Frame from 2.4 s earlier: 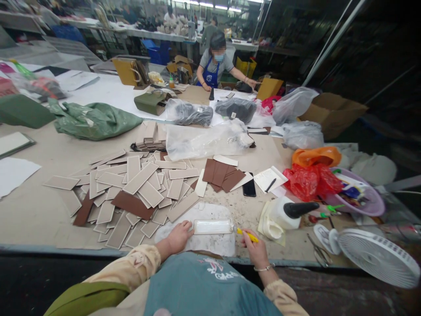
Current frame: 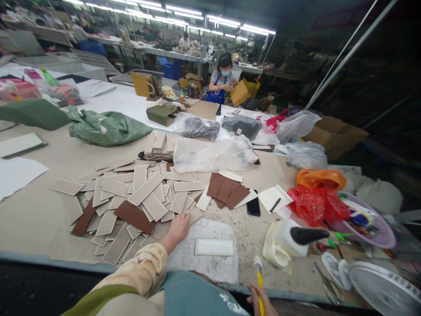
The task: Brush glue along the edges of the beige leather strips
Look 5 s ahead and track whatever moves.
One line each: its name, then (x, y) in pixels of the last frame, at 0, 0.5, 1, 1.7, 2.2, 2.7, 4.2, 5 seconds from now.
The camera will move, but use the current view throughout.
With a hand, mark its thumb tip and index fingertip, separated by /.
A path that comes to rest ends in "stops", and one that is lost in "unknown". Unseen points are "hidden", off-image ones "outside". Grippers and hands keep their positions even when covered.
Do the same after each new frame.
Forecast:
yellow-handled glue brush: hidden (260, 284) (247, 257) (246, 253) (242, 249) stops
beige leather strip: (189, 219) (189, 220) (221, 252) (216, 250) stops
left hand: (186, 226)/(190, 218) (188, 225)/(189, 214) (210, 261)/(218, 246) (193, 253)/(197, 254) stops

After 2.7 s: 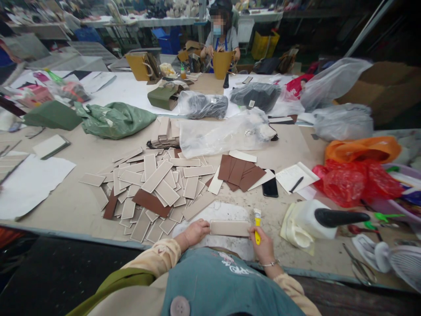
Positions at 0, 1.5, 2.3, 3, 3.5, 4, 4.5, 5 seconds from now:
yellow-handled glue brush: (257, 229) (257, 228) (257, 229) (256, 228) (255, 227) (254, 227) (252, 231) (243, 234)
right hand: (250, 232)/(250, 233) (251, 232)/(250, 233) (251, 231)/(249, 233) (250, 231)/(248, 233) (248, 232)/(247, 233) (248, 232)/(247, 232) (248, 238)/(243, 236) (239, 246)/(236, 240)

